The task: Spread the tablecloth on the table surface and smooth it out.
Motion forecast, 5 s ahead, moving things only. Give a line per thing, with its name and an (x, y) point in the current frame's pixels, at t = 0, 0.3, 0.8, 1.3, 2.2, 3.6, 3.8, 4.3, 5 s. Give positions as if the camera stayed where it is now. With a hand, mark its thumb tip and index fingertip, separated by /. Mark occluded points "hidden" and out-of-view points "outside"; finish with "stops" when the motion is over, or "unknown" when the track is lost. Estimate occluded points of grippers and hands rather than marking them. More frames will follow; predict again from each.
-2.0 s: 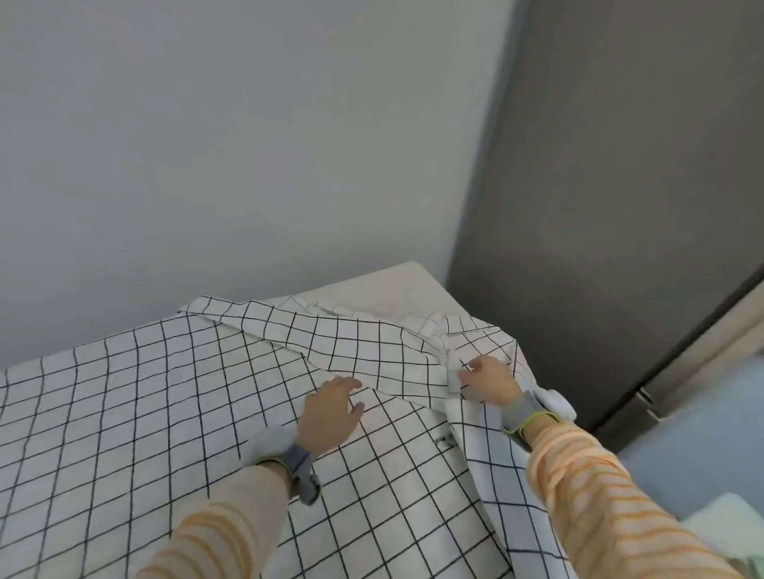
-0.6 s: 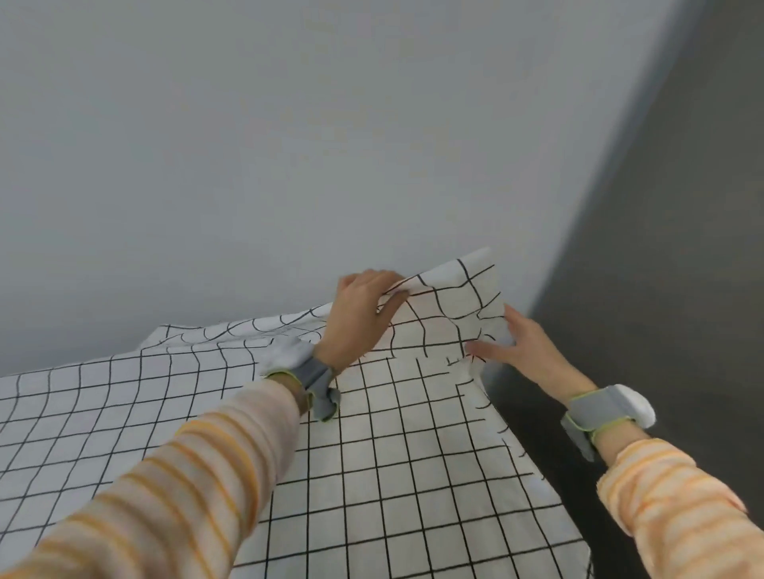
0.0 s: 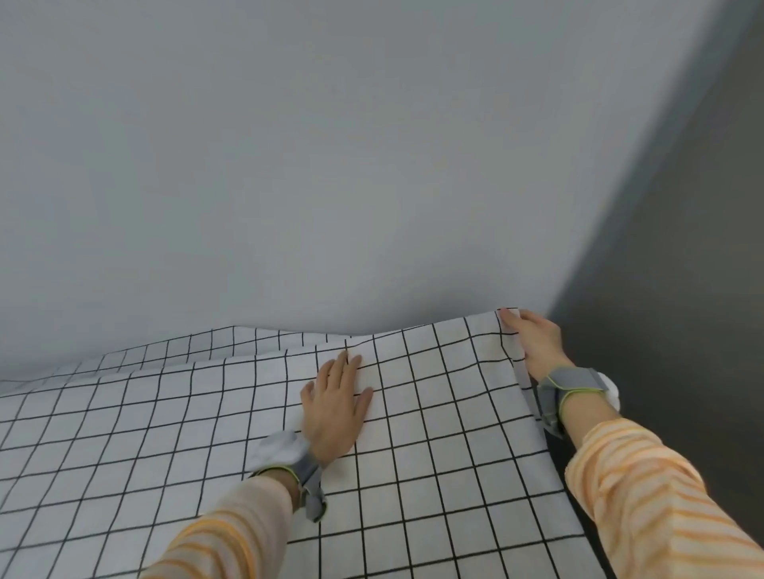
white grid tablecloth: (257, 448) (271, 452) (256, 472) outside outside outside outside outside (248, 483)
left hand: (371, 387)/(358, 356) (374, 384)/(364, 366) (372, 413)/(370, 389) outside unknown
right hand: (497, 314)/(495, 314) (494, 365)/(492, 373) (520, 401)/(522, 395) (556, 565)/(542, 545) outside unknown

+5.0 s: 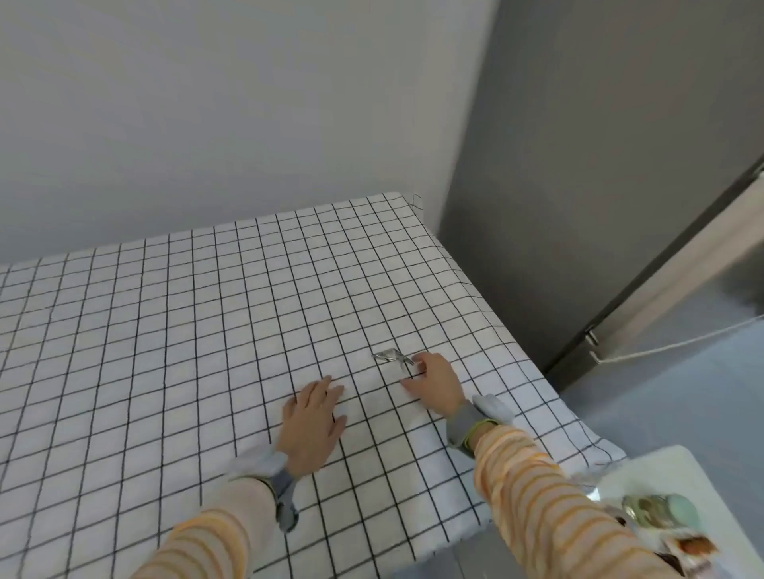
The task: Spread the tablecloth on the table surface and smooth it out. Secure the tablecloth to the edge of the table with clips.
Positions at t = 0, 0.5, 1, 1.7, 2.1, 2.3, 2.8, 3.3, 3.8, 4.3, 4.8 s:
white grid tablecloth: (239, 370) (239, 370) (239, 370) (239, 370) (292, 259) (298, 254) (252, 356) stops
metal clip: (407, 361) (407, 335) (398, 262) (389, 204) (383, 188) (379, 188) (373, 191) (375, 196) (375, 201) (376, 197) (374, 192)
left hand: (346, 416)/(340, 397) (303, 383)/(304, 369) (329, 304)/(328, 282) (368, 213)/(363, 202) (359, 194)/(360, 206) (360, 194)/(359, 206) (360, 192)/(361, 205) (360, 191)/(361, 204) (359, 194)/(360, 205) (360, 194)/(361, 205) (352, 242)/(355, 235)
right hand: (402, 379)/(413, 361) (402, 336)/(405, 336) (396, 258)/(402, 255) (391, 201)/(391, 194) (382, 177)/(382, 178) (376, 176)/(376, 180) (368, 179)/(369, 183) (368, 188)/(369, 191) (368, 193)/(370, 198) (368, 191)/(370, 196) (382, 217)/(378, 218)

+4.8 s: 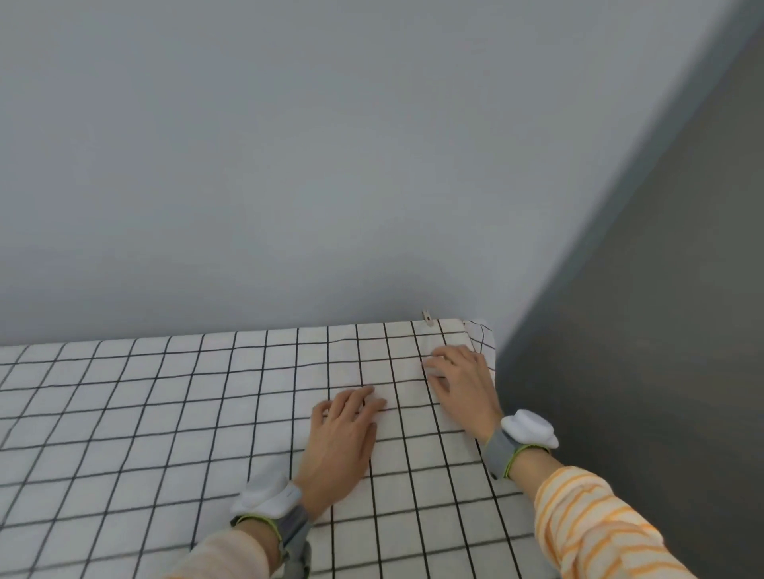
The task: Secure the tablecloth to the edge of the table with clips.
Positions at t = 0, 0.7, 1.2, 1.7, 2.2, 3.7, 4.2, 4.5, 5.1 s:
left hand: (371, 424)/(381, 403) outside outside outside outside outside outside unknown
right hand: (433, 376)/(426, 371) outside outside outside unknown

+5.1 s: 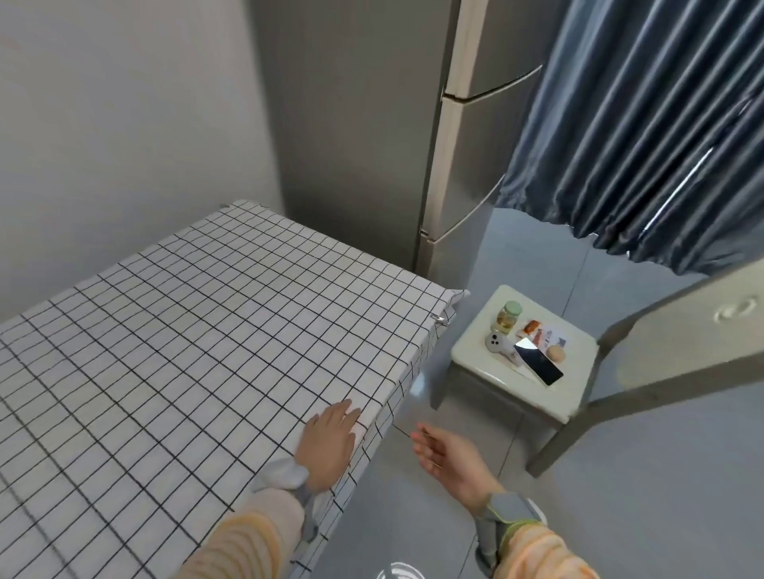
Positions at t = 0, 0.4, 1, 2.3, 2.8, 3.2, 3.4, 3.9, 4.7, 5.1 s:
left hand: (348, 440)/(354, 428) (289, 571)/(297, 535) outside unknown
right hand: (422, 429)/(417, 429) outside outside unknown

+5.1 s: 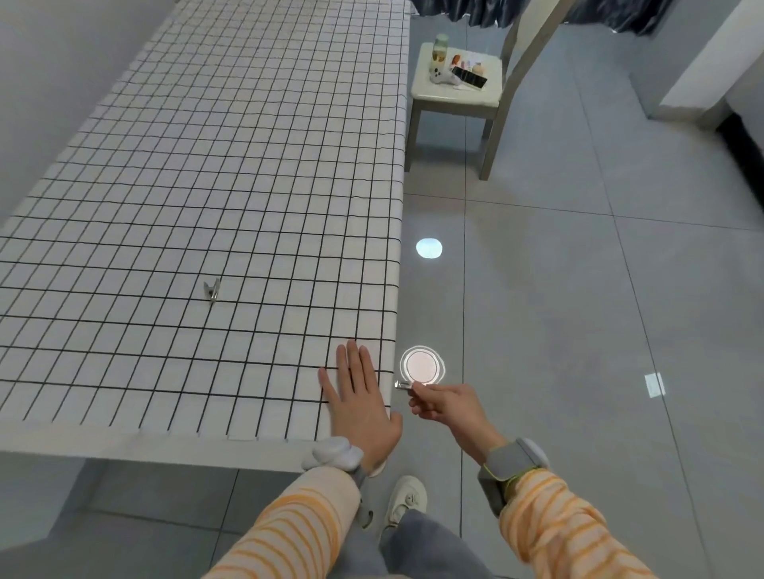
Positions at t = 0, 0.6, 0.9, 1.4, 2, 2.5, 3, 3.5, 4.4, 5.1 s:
white grid tablecloth: (251, 167) (251, 167) (251, 167) (251, 167) (251, 167) (251, 167) (251, 167) (251, 167) (251, 167) (222, 172)
metal clip: (403, 386) (400, 382) (388, 382) (390, 382) (388, 383) (381, 382) (373, 381) (373, 381) hidden hidden
metal clip: (211, 290) (211, 290) (211, 290) (211, 290) (211, 290) (211, 290) (211, 290) (198, 293) outside outside
left hand: (391, 409)/(358, 349) (394, 411)/(358, 350) (392, 410)/(359, 351) (394, 408)/(360, 349) (397, 400)/(361, 355) (288, 358)/(294, 340) (137, 328)/(145, 311) (95, 323)/(104, 311) outside outside
right hand: (411, 385)/(407, 394) (412, 380)/(405, 389) (401, 381)/(395, 390) (393, 379)/(389, 388) (395, 376)/(391, 383) (332, 305)/(335, 301) (204, 295)/(217, 280) (186, 291)/(198, 290) outside outside

